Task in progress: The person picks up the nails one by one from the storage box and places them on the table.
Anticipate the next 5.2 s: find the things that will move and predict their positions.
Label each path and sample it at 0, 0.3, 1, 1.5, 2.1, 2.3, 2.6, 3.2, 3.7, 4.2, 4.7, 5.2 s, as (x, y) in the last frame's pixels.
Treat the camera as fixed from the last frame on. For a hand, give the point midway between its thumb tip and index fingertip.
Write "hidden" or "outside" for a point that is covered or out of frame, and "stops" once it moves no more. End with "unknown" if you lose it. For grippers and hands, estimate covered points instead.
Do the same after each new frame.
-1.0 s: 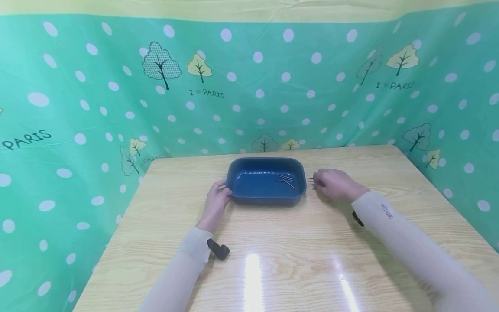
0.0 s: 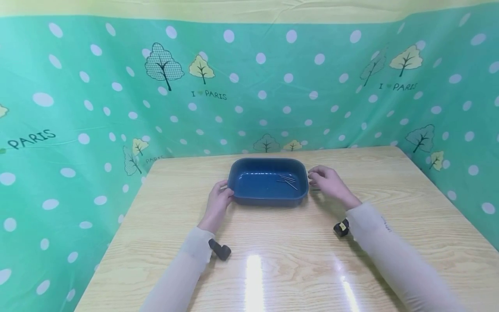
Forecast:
left hand: (228, 187) (228, 187) (227, 187) (226, 188) (224, 185) (225, 179) (236, 167) (268, 163) (280, 168) (287, 176) (292, 182) (291, 185)
right hand: (308, 173) (306, 174) (303, 175) (302, 176) stops

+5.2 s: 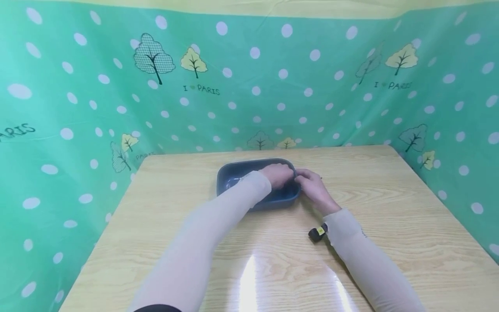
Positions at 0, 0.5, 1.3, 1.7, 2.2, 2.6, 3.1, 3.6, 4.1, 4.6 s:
left hand: (285, 184) (285, 185) (280, 178) (268, 174) (261, 172) (249, 172) (234, 174) (221, 175) (206, 178) (203, 185)

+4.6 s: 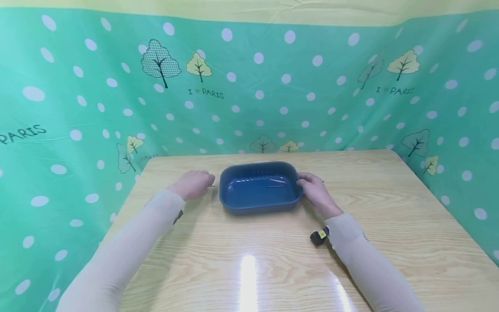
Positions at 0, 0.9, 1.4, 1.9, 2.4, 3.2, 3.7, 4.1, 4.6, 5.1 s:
left hand: (206, 186) (204, 192) (204, 191) (201, 187) (203, 176) (232, 175) (246, 174) (253, 176) (260, 176) (266, 178)

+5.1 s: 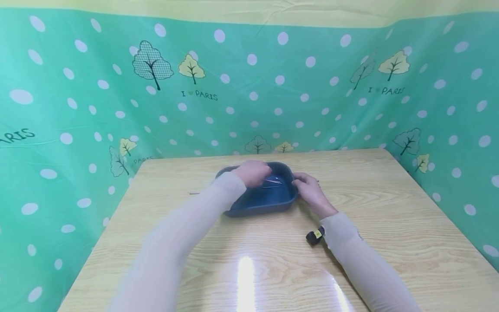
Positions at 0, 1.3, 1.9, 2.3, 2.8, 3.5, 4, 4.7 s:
thin metal nail: (271, 187) hidden hidden hidden hidden hidden (256, 173) (238, 179)
left hand: (261, 179) (269, 188) (270, 188) (270, 187) (267, 183) (256, 178) (247, 175) (229, 182)

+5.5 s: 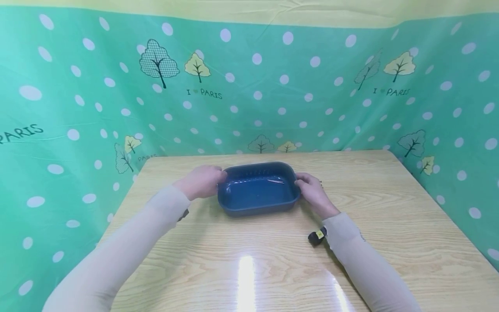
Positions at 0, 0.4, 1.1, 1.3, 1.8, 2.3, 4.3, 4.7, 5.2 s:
thin metal nail: (224, 182) (214, 185) (207, 191) (206, 193) (205, 195) (205, 196) (201, 197) stops
left hand: (215, 186) (206, 187) (199, 193) (199, 195) (199, 197) (198, 198) (215, 170) (226, 168) (244, 169)

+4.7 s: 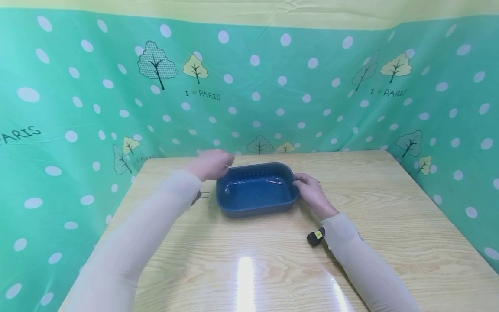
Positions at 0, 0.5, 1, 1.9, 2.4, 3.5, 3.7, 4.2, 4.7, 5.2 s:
left hand: (225, 168) (242, 170) (258, 176) (272, 180) (279, 183) (278, 188) (278, 189) (278, 188) (277, 186) (272, 183)

